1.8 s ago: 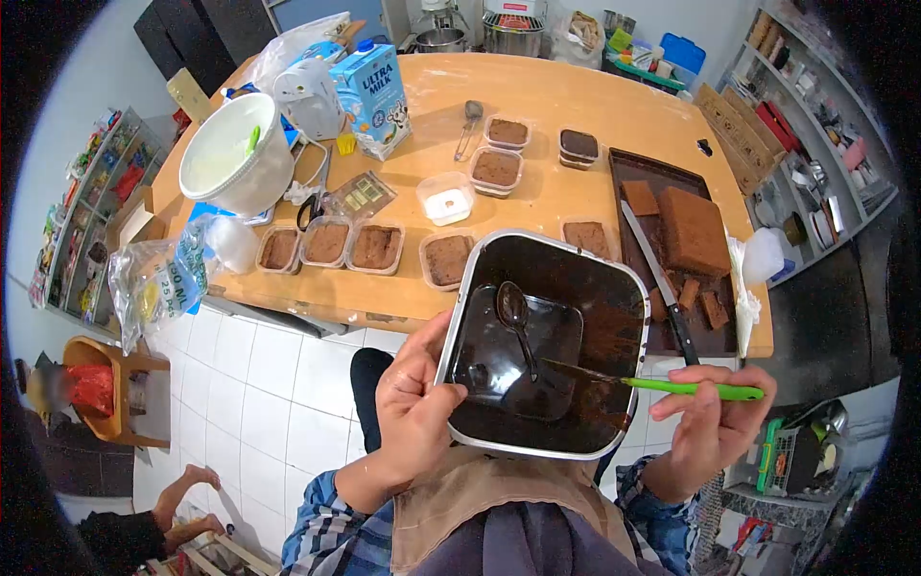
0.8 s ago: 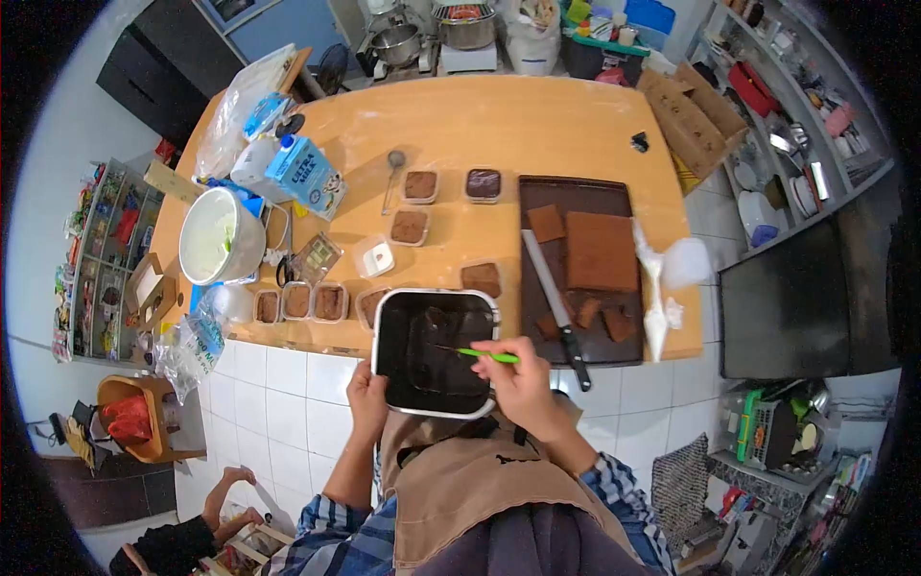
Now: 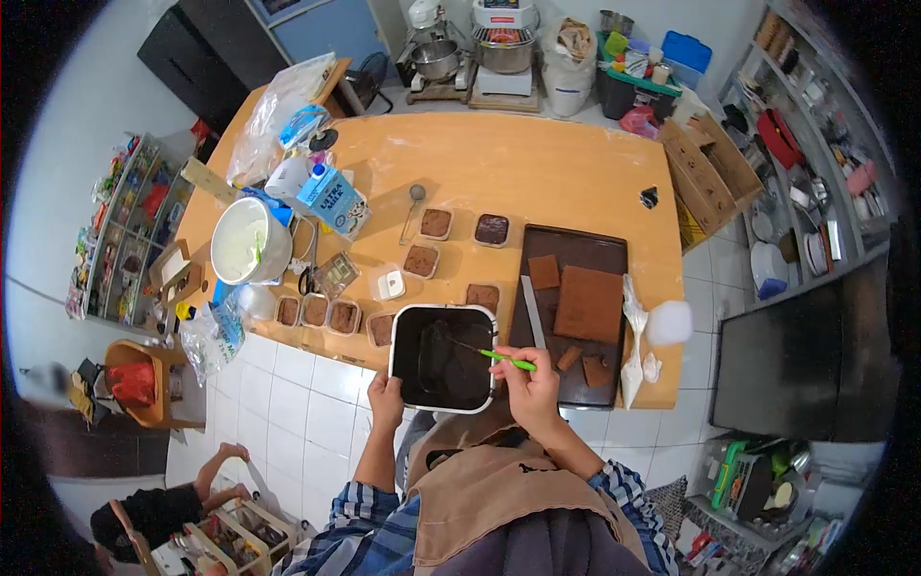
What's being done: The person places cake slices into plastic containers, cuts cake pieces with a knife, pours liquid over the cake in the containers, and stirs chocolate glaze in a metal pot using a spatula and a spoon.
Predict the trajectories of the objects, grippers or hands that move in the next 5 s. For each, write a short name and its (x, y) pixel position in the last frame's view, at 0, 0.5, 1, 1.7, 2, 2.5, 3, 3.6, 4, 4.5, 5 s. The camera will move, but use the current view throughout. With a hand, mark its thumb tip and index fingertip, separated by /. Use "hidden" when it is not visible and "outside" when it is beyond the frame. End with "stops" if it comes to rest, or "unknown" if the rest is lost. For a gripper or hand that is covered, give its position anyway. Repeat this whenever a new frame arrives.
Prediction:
square metal pot of chocolate glaze: (443, 357) (456, 335) (460, 329) (466, 331) (459, 332) stops
green-handled spatula: (489, 354) (485, 315) (485, 330) (483, 309) (462, 323) (446, 321) (430, 321) (449, 338) (465, 345) (466, 338) (468, 335)
metal spoon: (439, 343) (444, 309) (452, 320) (447, 321) (435, 329) (415, 342) stops
left hand: (397, 378)/(402, 363) (405, 352)/(403, 343) (411, 354)/(411, 357) (422, 357)/(420, 366) (410, 357)/(411, 364) (404, 359)/(406, 368) (404, 358)/(405, 365) stops
right hand: (506, 361)/(514, 356) (493, 313)/(499, 310) (503, 337)/(506, 334) (503, 314)/(503, 311) (486, 322)/(482, 322) (465, 323)/(467, 323) (444, 323)/(446, 320) (459, 338)/(465, 337) (477, 343)/(483, 341) (479, 335)/(481, 331) (491, 325)/(480, 327)

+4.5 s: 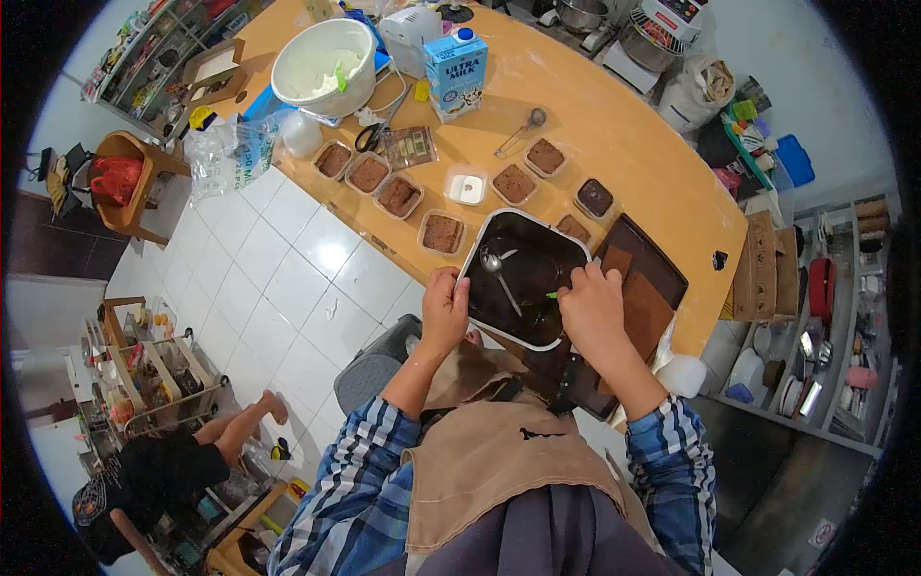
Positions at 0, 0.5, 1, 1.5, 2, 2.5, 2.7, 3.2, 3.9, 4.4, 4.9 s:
green-handled spatula: (550, 295) (543, 290) (523, 295) (521, 292) (524, 289) (527, 287) (529, 286) (538, 286) (554, 281) stops
metal spoon: (504, 284) (504, 284) (504, 284) (504, 284) (504, 284) (504, 284) (504, 284) (504, 284) (514, 267) (508, 271) (506, 264)
left hand: (465, 281)/(461, 282) (466, 280)/(462, 279) (465, 281)/(459, 288) (452, 306)/(443, 301) (464, 311)/(455, 306) (463, 306)/(459, 298) (463, 303)/(461, 293) (470, 290)/(468, 287) (485, 293)/(481, 290) (484, 290)/(485, 285) (484, 287)/(485, 283)
right hand: (567, 301)/(568, 297) (573, 294)/(559, 289) (552, 299)/(544, 292) (551, 299)/(545, 291) (554, 298)/(550, 291) (560, 296)/(555, 288) (561, 295)/(557, 288) (571, 298)/(565, 291) (579, 308)/(574, 295) (581, 317)/(577, 303) (581, 315)/(577, 303)

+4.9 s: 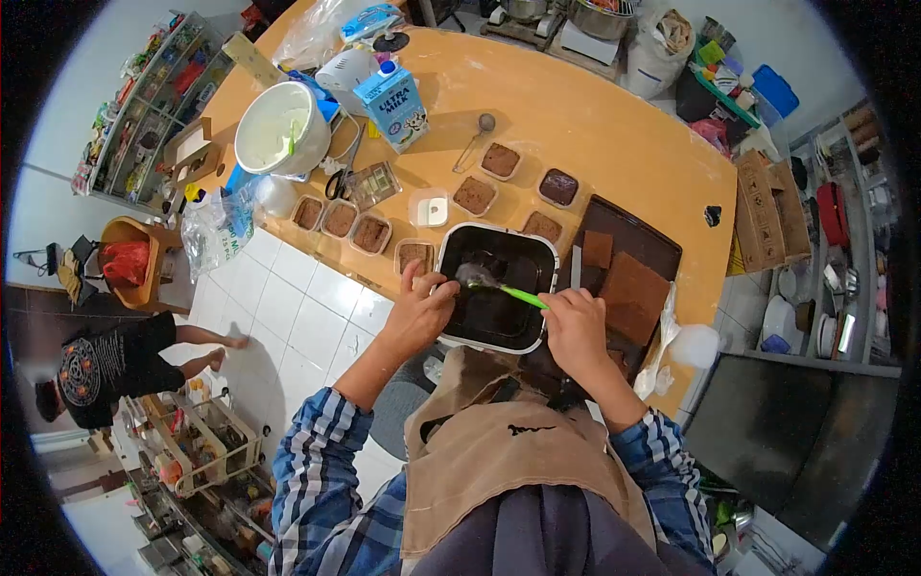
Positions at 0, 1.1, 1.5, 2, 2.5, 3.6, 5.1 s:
green-handled spatula: (511, 291) (524, 292) (506, 295) (523, 304) (508, 320) (507, 288) (521, 305)
metal spoon: (460, 279) (461, 275) (461, 284) (460, 283) (459, 284) (463, 274) (442, 281)
left hand: (449, 305)/(450, 301) (445, 308)/(443, 305) (444, 313)/(443, 310) (437, 298)/(433, 297) (445, 296)/(441, 296) (448, 286)/(444, 287) (408, 291)/(406, 291)
right hand: (548, 313)/(542, 302) (555, 315)/(549, 302) (541, 316)/(533, 303) (563, 334)/(555, 316) (551, 345)/(541, 328) (531, 313)/(524, 297) (554, 330)/(548, 315)

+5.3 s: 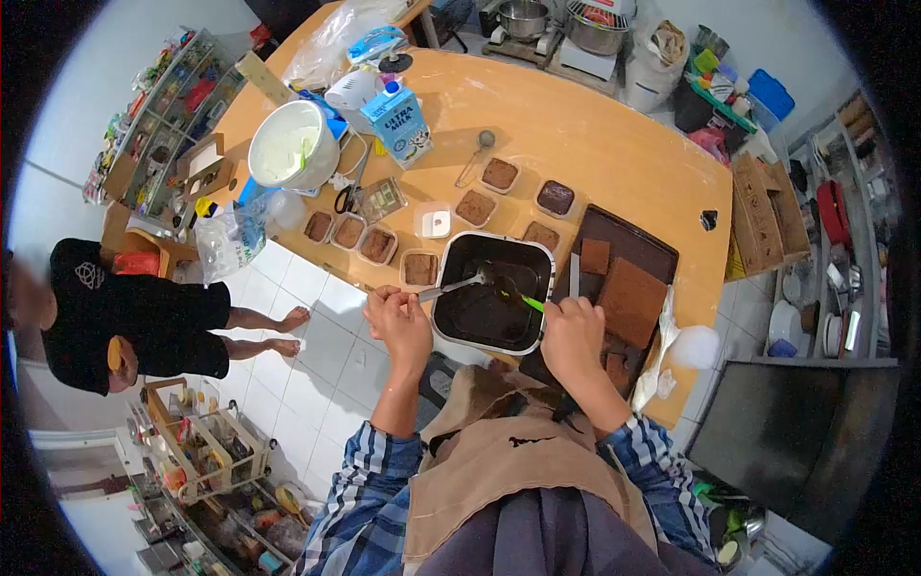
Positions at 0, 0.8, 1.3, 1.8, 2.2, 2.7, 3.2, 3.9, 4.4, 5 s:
green-handled spatula: (528, 301) (540, 331) (537, 328) (544, 321) (547, 335) (539, 338) (551, 340) (532, 321) (543, 322) (542, 324)
metal spoon: (449, 288) (441, 320) (455, 333) (463, 342) (485, 348) (486, 354) (480, 331) (478, 322) (489, 322) (466, 331)
left hand: (414, 298)/(410, 301) (407, 350)/(406, 355) (418, 358)/(416, 360) (437, 358)/(438, 357) (460, 364)/(460, 359) (480, 387)/(473, 380) (473, 363)/(483, 361) (472, 354)/(477, 360) (488, 362)/(486, 363) (462, 368)/(465, 370)
right hand: (552, 322)/(548, 310) (566, 347)/(565, 342) (567, 340)/(563, 333) (570, 329)/(570, 326) (580, 343)/(571, 335) (565, 348)/(565, 343) (580, 345)/(582, 345) (559, 330)/(560, 330) (569, 330)/(571, 330) (563, 339)/(564, 340)

